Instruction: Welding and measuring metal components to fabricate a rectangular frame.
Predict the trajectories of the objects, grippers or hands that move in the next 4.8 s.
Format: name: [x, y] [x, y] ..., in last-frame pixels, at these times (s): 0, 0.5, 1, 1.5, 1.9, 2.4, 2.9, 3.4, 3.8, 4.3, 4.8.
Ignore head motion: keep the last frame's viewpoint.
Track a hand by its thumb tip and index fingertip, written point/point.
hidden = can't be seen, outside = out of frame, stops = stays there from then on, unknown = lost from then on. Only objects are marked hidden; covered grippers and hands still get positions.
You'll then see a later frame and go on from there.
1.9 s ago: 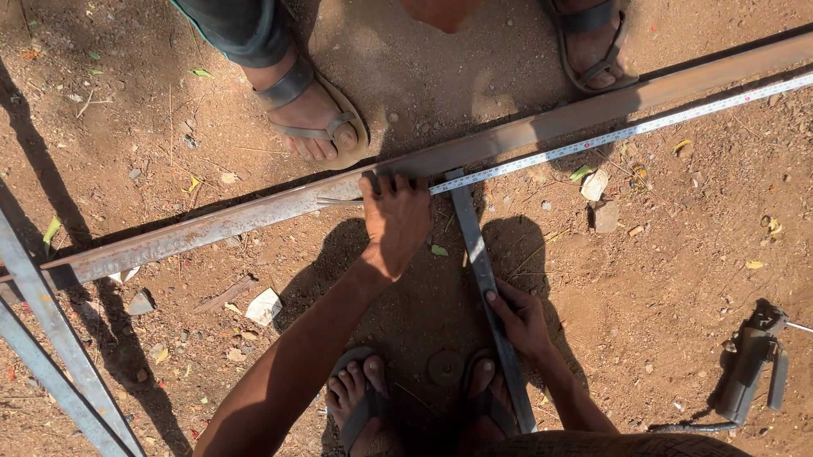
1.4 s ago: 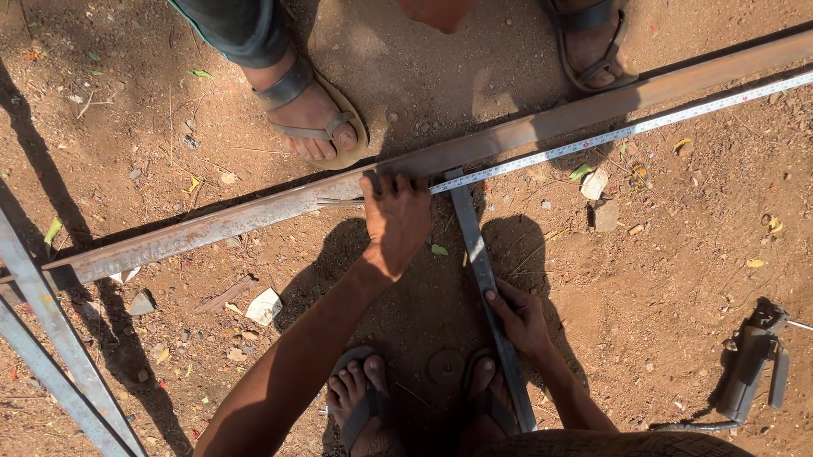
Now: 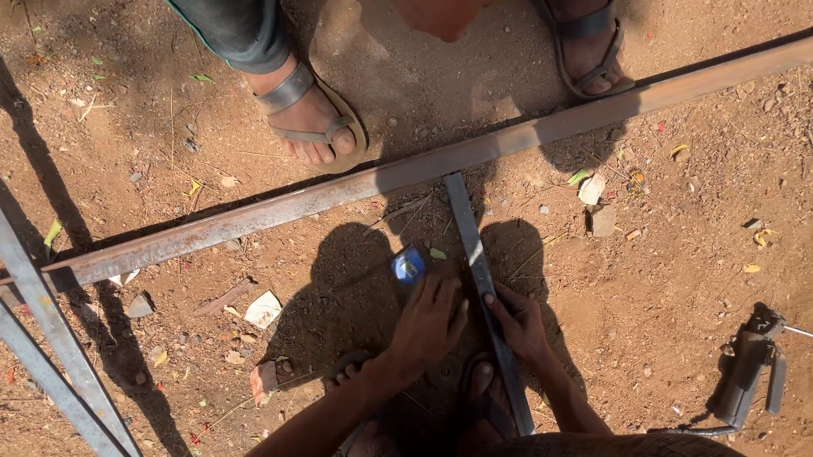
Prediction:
black welding electrode holder with rod: [748, 368] [748, 368] [748, 368] [748, 368] [748, 368] [770, 353] [764, 359] [790, 367] [609, 354] [550, 301] [544, 300]
left hand: [465, 302]/[456, 280] [478, 282]/[475, 273] [482, 279]/[484, 278] [481, 281]/[482, 285] [482, 282]/[482, 287] [479, 286]/[485, 282] [477, 287]/[483, 280] [480, 284]/[484, 282] [478, 281]/[484, 281] [474, 281]/[482, 280] [480, 281]/[476, 295]
right hand: [489, 299]/[487, 280] [491, 299]/[487, 280] [493, 299]/[490, 282] [546, 306]/[549, 287] [745, 391]/outside [750, 384]/[805, 379] [725, 374]/[801, 368] [745, 384]/outside [589, 376]/[655, 346] [543, 328]/[598, 291] [536, 323]/[586, 284]

